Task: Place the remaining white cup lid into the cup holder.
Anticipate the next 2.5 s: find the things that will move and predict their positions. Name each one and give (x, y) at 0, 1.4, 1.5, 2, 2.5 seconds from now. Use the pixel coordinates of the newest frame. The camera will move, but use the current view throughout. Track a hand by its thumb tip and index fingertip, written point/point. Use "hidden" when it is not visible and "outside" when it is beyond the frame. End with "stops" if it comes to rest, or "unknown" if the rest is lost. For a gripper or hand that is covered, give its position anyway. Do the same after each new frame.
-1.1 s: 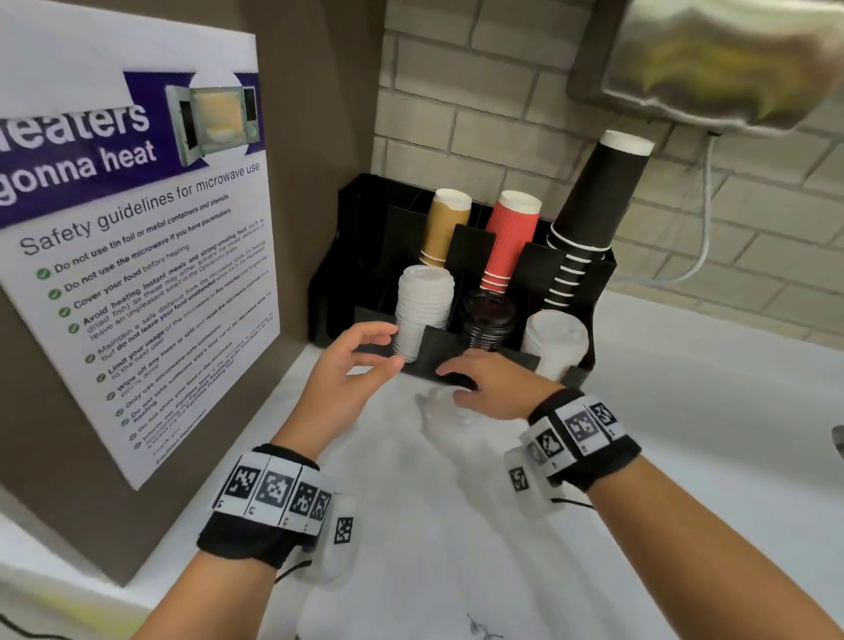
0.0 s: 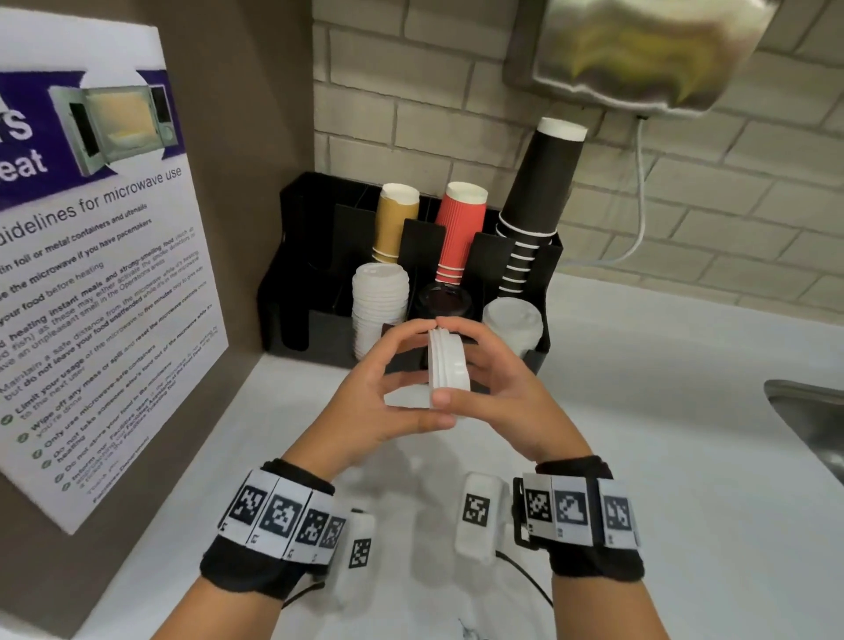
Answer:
small stack of white cup lids: (447, 364) (529, 292) (520, 296) (505, 308) (502, 309)
left hand: (457, 422)/(439, 320) (372, 371)/(358, 326) (369, 370)/(357, 328) (374, 372)/(363, 330) (389, 373)/(381, 333)
right hand: (430, 395)/(435, 323) (515, 320)/(519, 270) (509, 323)/(510, 271) (500, 337)/(494, 287) (491, 326)/(499, 296)

